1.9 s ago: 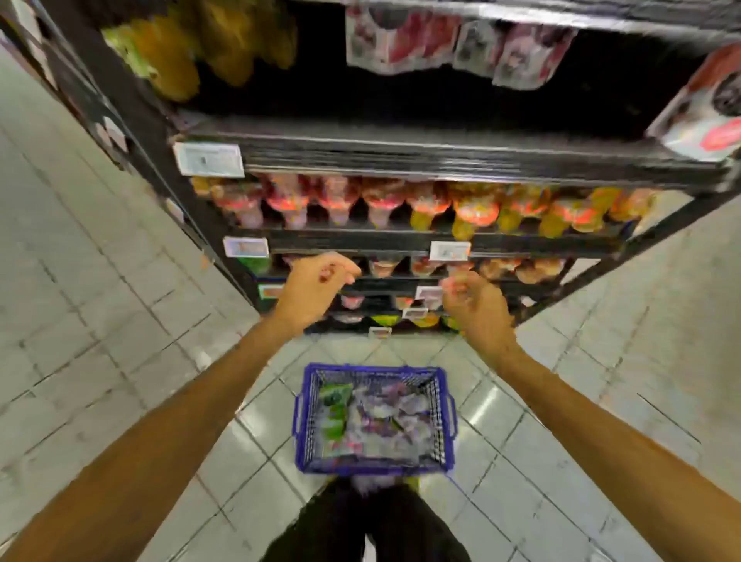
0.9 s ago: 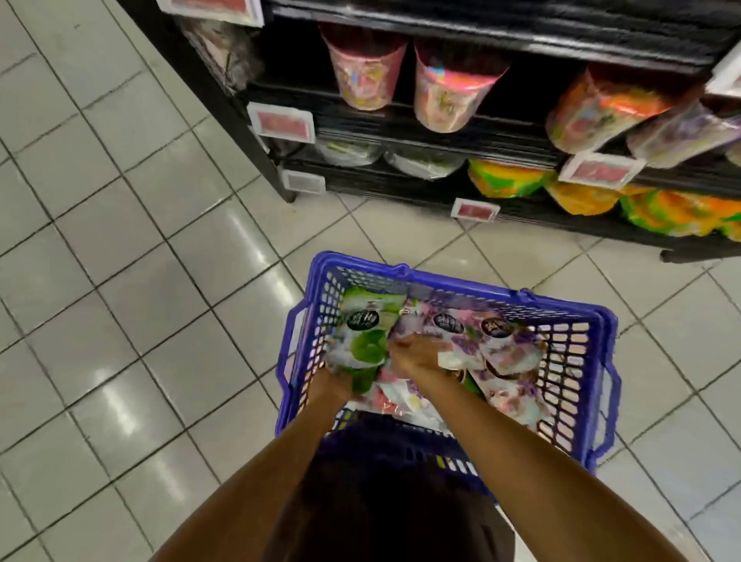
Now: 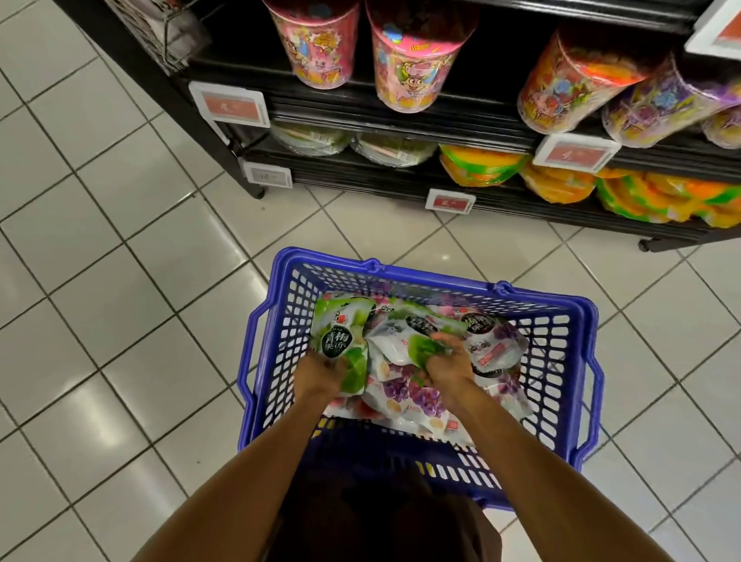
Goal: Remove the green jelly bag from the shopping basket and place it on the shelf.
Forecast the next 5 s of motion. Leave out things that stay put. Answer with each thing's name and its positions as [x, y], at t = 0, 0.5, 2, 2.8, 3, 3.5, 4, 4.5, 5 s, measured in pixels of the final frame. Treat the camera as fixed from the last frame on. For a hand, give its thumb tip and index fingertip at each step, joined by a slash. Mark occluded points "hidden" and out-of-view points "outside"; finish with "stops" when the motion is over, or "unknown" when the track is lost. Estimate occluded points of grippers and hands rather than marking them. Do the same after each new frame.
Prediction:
green plum jelly bag: [342, 346] [343, 367] hidden hidden hidden hidden hidden hidden hidden
left hand: [346, 355]/[336, 377] [361, 389]/[328, 370] unknown
right hand: [425, 360]/[426, 339] [409, 357]/[437, 332] unknown

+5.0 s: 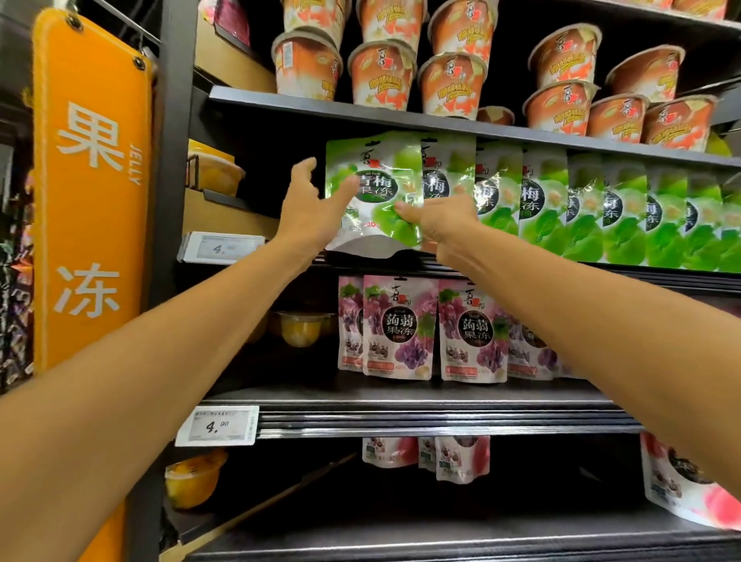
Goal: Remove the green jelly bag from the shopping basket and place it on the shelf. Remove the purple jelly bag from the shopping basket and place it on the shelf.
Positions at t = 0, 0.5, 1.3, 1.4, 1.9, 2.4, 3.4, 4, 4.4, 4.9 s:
left hand: [357, 178]/[328, 166] [373, 237]/[372, 214] [364, 262]/[375, 250] [364, 278]/[379, 266] outside outside outside outside outside outside
right hand: [390, 204]/[421, 212] [388, 205]/[402, 216] [416, 234]/[419, 226] [426, 249]/[428, 242] outside outside outside outside outside outside

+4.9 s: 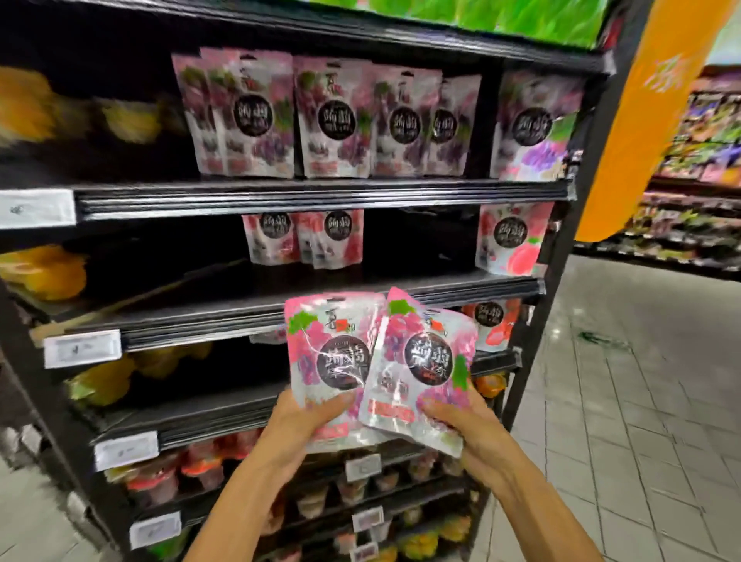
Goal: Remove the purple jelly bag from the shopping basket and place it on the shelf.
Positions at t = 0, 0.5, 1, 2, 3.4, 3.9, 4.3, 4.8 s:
purple grape jelly bag: [419, 371] [495, 264] [558, 176] [548, 125] [523, 125] [561, 113] stops
purple grape jelly bag: [336, 369] [398, 261] [455, 186] [475, 155] [479, 155] [487, 145] [492, 121] [492, 126]
left hand: [357, 407]/[348, 377] [408, 291]/[395, 269] [460, 216]/[441, 197] [487, 175]/[459, 165] [491, 174]/[464, 163] [497, 157]/[475, 148] [500, 176]/[500, 151] [499, 192]/[495, 163]
right hand: [421, 411]/[419, 372] [489, 295]/[487, 290] [545, 211]/[548, 188] [531, 139]/[546, 123] [519, 161]/[542, 144] [506, 155]/[499, 161] [509, 126]/[511, 130] [509, 150]/[519, 138]

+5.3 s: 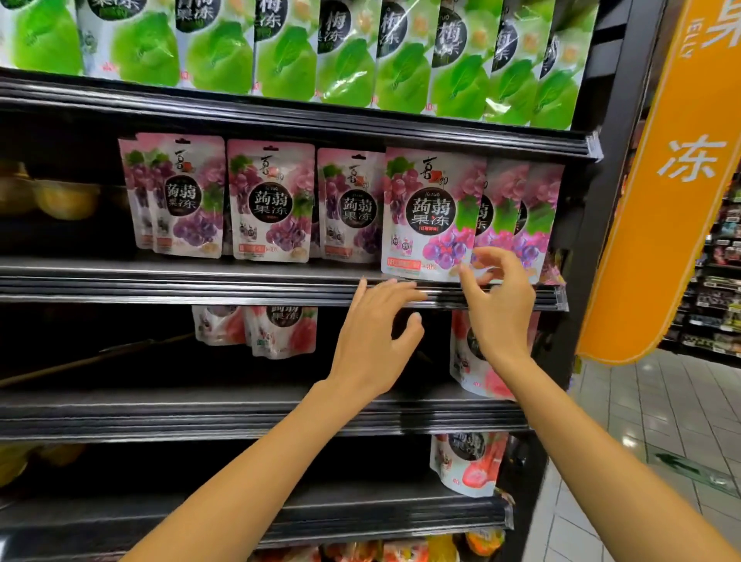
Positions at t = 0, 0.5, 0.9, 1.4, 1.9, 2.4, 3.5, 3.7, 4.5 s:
purple grape jelly bag: hidden hidden outside outside outside outside [146, 537] [207, 454] [359, 231]
purple grape jelly bag: hidden hidden outside outside outside outside [90, 474] [120, 416] [238, 272]
left hand: [415, 311]/[426, 291] outside outside outside outside outside [75, 549]/[114, 470] [115, 473]/[131, 410] [233, 291]/[231, 275]
right hand: [463, 263]/[471, 253] outside/[326, 561] outside outside outside outside outside/[246, 500] [261, 464]/[300, 420] [376, 241]/[396, 237]

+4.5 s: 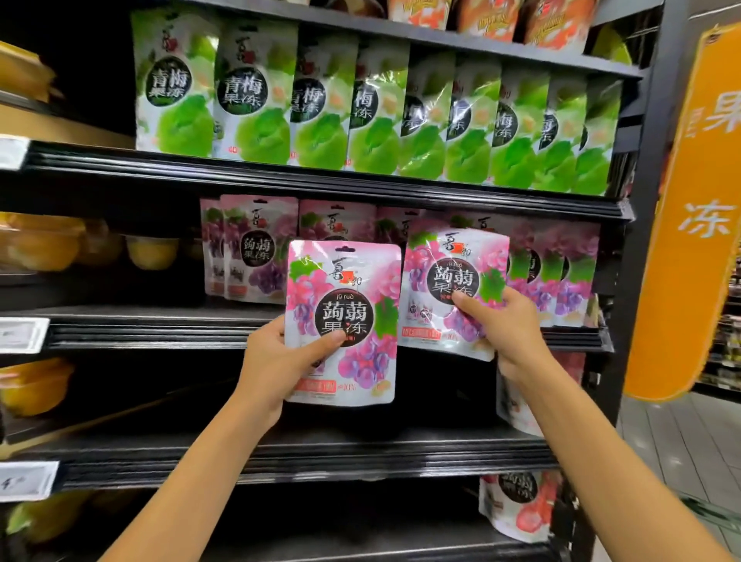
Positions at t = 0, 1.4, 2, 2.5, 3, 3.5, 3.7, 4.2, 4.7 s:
purple grape jelly bag: [453, 287] [451, 263] stops
purple grape jelly bag: [342, 322] [366, 308] [382, 261] [381, 263] [379, 257] stops
left hand: [344, 339]/[330, 324] [370, 321]/[356, 309] [375, 310]/[373, 277] [388, 334]/[383, 294] [371, 351]/[378, 321] outside outside outside outside
right hand: [452, 293]/[466, 288] [438, 290]/[440, 292] [404, 270]/[410, 263] [411, 297]/[421, 284] [412, 318]/[421, 305] outside outside outside outside

